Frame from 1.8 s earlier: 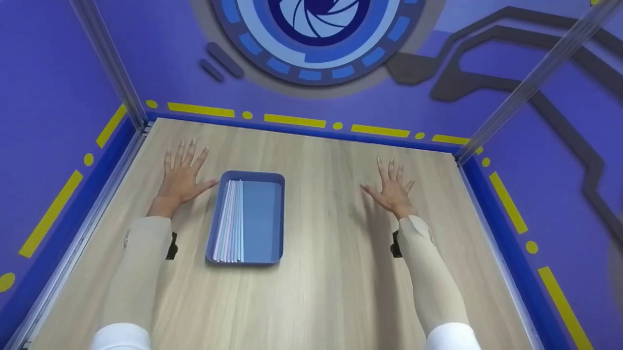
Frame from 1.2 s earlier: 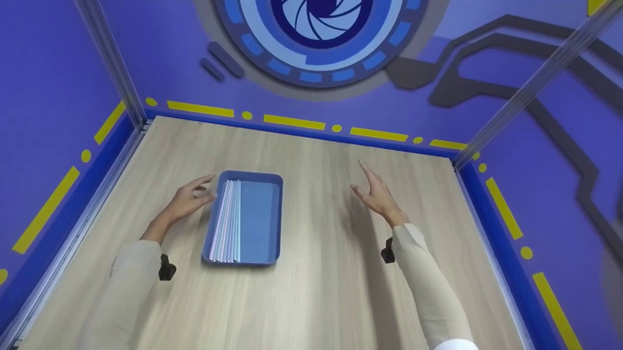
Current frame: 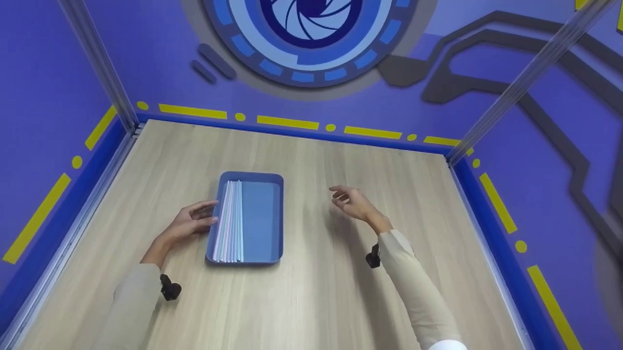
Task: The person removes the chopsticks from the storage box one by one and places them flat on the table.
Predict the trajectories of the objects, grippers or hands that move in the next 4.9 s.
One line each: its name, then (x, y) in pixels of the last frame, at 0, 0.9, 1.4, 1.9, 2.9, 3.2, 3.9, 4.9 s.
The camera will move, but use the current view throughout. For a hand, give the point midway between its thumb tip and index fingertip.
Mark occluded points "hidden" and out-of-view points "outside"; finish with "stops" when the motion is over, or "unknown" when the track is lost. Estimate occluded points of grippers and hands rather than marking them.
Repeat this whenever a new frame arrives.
pale green chopstick: (241, 222) (241, 222) (241, 222) (266, 208) (276, 214) (274, 211) (280, 209) (310, 216)
left hand: (222, 214) (240, 213) stops
right hand: (335, 198) (295, 193) (269, 207) (264, 210) (272, 208) (272, 205) (280, 199) (314, 206)

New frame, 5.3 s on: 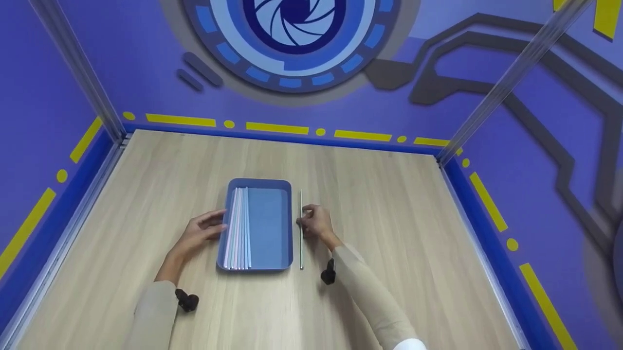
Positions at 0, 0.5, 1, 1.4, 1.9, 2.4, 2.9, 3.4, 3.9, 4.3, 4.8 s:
light blue chopstick: (248, 227) (248, 227) (248, 227) (248, 227) (248, 227) (248, 227) (248, 227) (253, 227) (261, 228) (266, 226) (276, 215)
right hand: (304, 219) (303, 220) (306, 220) (308, 213) (292, 202) (260, 219) (253, 221) (256, 220) (263, 222) (266, 221) (278, 208)

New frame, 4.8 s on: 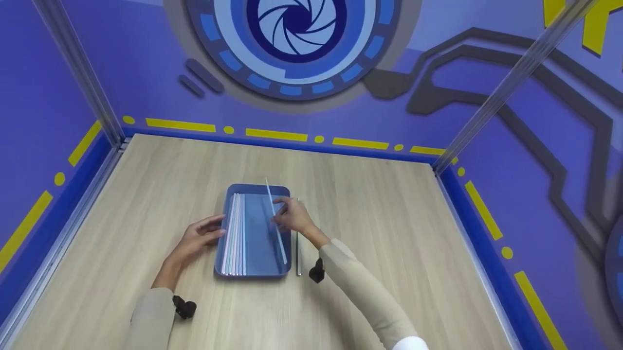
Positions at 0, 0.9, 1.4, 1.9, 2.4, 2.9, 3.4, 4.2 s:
light blue chopstick: (275, 221) (310, 225) (311, 235) stops
right hand: (277, 213) (312, 218) (314, 225) (311, 230) (310, 230) (313, 227) (298, 211) (252, 228)

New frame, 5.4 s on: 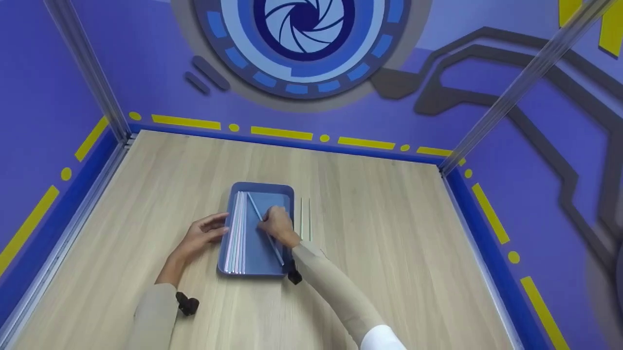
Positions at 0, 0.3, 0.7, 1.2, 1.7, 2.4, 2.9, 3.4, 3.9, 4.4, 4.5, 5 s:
light blue chopstick: (266, 229) (266, 224) (265, 221) (272, 221) (289, 217) (318, 224) (319, 234) stops
right hand: (268, 228) (267, 221) (266, 217) (273, 216) (292, 211) (320, 217) (322, 228) (322, 230) (323, 223) (306, 210) (297, 208) (255, 226)

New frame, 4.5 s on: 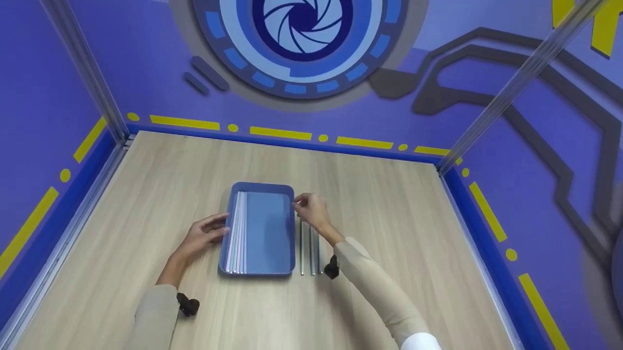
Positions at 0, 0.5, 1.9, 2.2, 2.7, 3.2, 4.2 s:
pale pink chopstick: (245, 232) (245, 232) (260, 235) (262, 235) (265, 230) (272, 222) (299, 214)
right hand: (297, 207) (255, 226) (263, 233) (262, 230) (265, 226) (273, 219) (298, 208)

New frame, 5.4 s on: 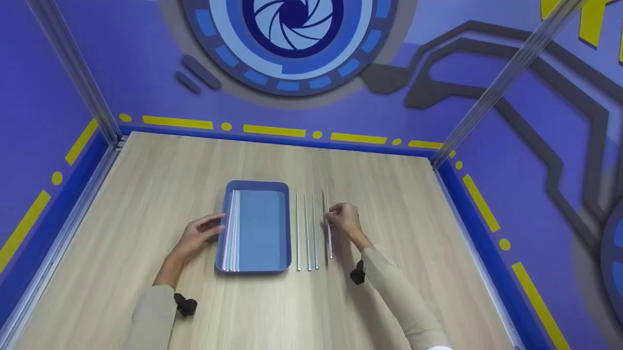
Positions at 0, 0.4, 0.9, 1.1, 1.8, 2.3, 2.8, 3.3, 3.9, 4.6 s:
light blue chopstick: (238, 229) (238, 229) (238, 229) (238, 229) (238, 229) (238, 229) (238, 229) (238, 229) (239, 229) (258, 231)
right hand: (331, 217) (330, 225) (327, 228) (326, 228) (326, 228) (324, 218) (296, 202) (251, 218) (245, 222) (257, 225)

